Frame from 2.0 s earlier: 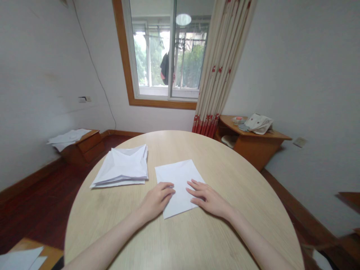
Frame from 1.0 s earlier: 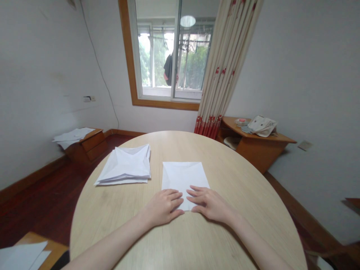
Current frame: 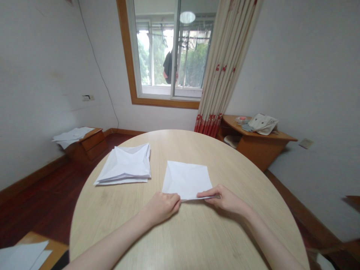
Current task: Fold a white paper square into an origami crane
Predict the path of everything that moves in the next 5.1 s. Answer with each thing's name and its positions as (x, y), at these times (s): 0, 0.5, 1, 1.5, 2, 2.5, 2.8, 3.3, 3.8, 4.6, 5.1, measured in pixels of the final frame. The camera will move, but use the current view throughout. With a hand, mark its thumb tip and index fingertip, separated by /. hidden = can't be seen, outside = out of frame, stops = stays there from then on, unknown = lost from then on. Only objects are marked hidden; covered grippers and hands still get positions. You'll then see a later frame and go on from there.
white folded paper square: (187, 182) (187, 182) (186, 181) (184, 181) (183, 182) (181, 185) (180, 187) (178, 187) stops
left hand: (179, 200)/(176, 204) (180, 203)/(181, 204) (178, 195)/(182, 193) (177, 196)/(178, 198) (180, 202)/(186, 198) (183, 213)/(188, 203) (185, 216)/(189, 200) (183, 213)/(189, 201) (183, 216)/(186, 200) (181, 211)/(185, 198) (180, 210)/(185, 198)
right hand: (202, 200)/(196, 197) (204, 186)/(200, 186) (199, 188)/(194, 174) (195, 192)/(187, 185) (193, 188)/(189, 174) (194, 187)/(193, 171) (194, 187)/(192, 171) (192, 193)/(190, 173) (192, 192)/(192, 172) (193, 193)/(196, 199) (193, 200)/(197, 207)

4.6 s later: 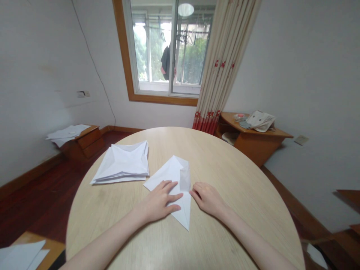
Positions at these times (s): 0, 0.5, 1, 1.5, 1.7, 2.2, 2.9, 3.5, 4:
right hand: (192, 190)/(194, 196) (192, 198)/(196, 204) (193, 208)/(197, 214) (194, 222)/(198, 224) (196, 228)/(199, 229) (192, 222)/(200, 223) (192, 191)/(184, 180) (191, 187)/(189, 190) (194, 184)/(194, 189)

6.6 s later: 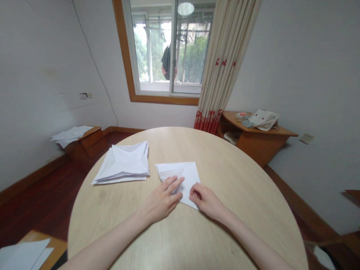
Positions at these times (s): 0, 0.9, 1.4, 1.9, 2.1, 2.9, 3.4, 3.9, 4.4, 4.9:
left hand: (178, 198)/(181, 196) (177, 199)/(183, 195) (178, 198)/(184, 195) (176, 193)/(184, 178) (175, 194)/(175, 169) (175, 195)/(174, 169) (175, 194)/(175, 169) (176, 193)/(179, 174) (176, 195)/(188, 183) (180, 199)/(178, 198)
right hand: (192, 196)/(192, 199) (192, 203)/(195, 201) (192, 204)/(195, 203) (190, 201)/(193, 203) (186, 201)/(190, 203) (191, 221)/(195, 206) (195, 225)/(198, 206) (188, 194)/(188, 196) (187, 196)/(180, 192) (188, 194)/(180, 187)

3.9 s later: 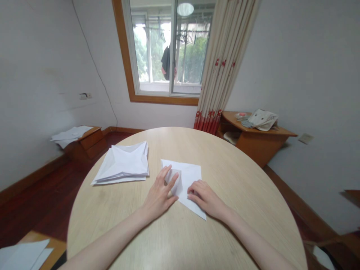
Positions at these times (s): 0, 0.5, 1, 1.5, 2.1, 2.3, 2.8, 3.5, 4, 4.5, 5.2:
white folded paper square: (185, 182) (184, 181) (182, 182) (179, 184) (179, 186) (179, 186) (183, 181) (187, 178) stops
left hand: (175, 194)/(178, 174) (176, 195)/(188, 183) (180, 199)/(178, 198) (179, 195)/(174, 198) (182, 203)/(174, 200) (182, 206)/(177, 197) (179, 202)/(185, 197) (182, 209)/(182, 189) (181, 203)/(181, 198) (176, 195)/(176, 198) (175, 195)/(176, 196)
right hand: (187, 195)/(188, 196) (186, 196)/(179, 192) (187, 194)/(179, 188) (188, 194)/(181, 187) (189, 196)/(182, 184) (189, 196)/(183, 183) (193, 190)/(188, 184) (190, 202)/(187, 184) (191, 207)/(188, 186) (201, 193)/(196, 187) (205, 179)/(205, 168)

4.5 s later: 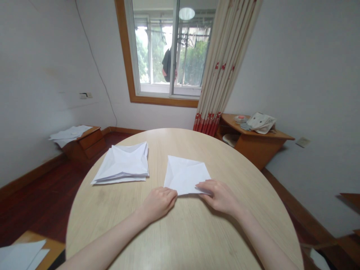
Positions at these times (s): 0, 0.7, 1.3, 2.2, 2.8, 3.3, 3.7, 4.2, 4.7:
white folded paper square: (187, 178) (188, 178) (187, 178) (181, 181) (178, 183) (175, 185) stops
left hand: (176, 196)/(176, 199) (174, 196)/(175, 197) (177, 199)/(179, 197) (180, 206)/(184, 201) (184, 215)/(186, 199) (184, 214)/(187, 197) (184, 215)/(186, 197) (181, 207)/(186, 197) (177, 202)/(186, 197)
right hand: (201, 194)/(195, 188) (205, 181)/(204, 170) (194, 186)/(194, 169) (191, 187)/(198, 168) (191, 190)/(198, 168) (190, 191)/(195, 169) (189, 191)/(195, 169) (192, 189)/(192, 181) (191, 196)/(193, 202)

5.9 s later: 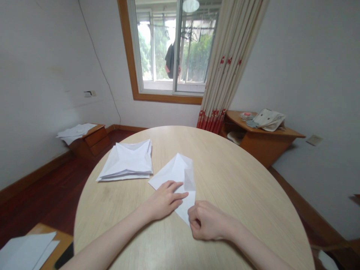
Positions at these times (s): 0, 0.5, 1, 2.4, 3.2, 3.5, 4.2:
white folded paper square: (178, 181) (178, 181) (179, 180) (186, 178) (187, 173) (186, 172) (190, 175)
left hand: (181, 201)/(189, 195) (181, 201)/(189, 195) (182, 203)/(187, 194) (190, 221)/(191, 195) (182, 206)/(192, 199) (186, 203)/(187, 194) (180, 198)/(182, 193)
right hand: (199, 227)/(202, 231) (197, 223)/(203, 224) (194, 193)/(184, 184) (204, 181)/(203, 187) (197, 185)/(195, 190) (195, 188)/(190, 189) (192, 194)/(189, 193)

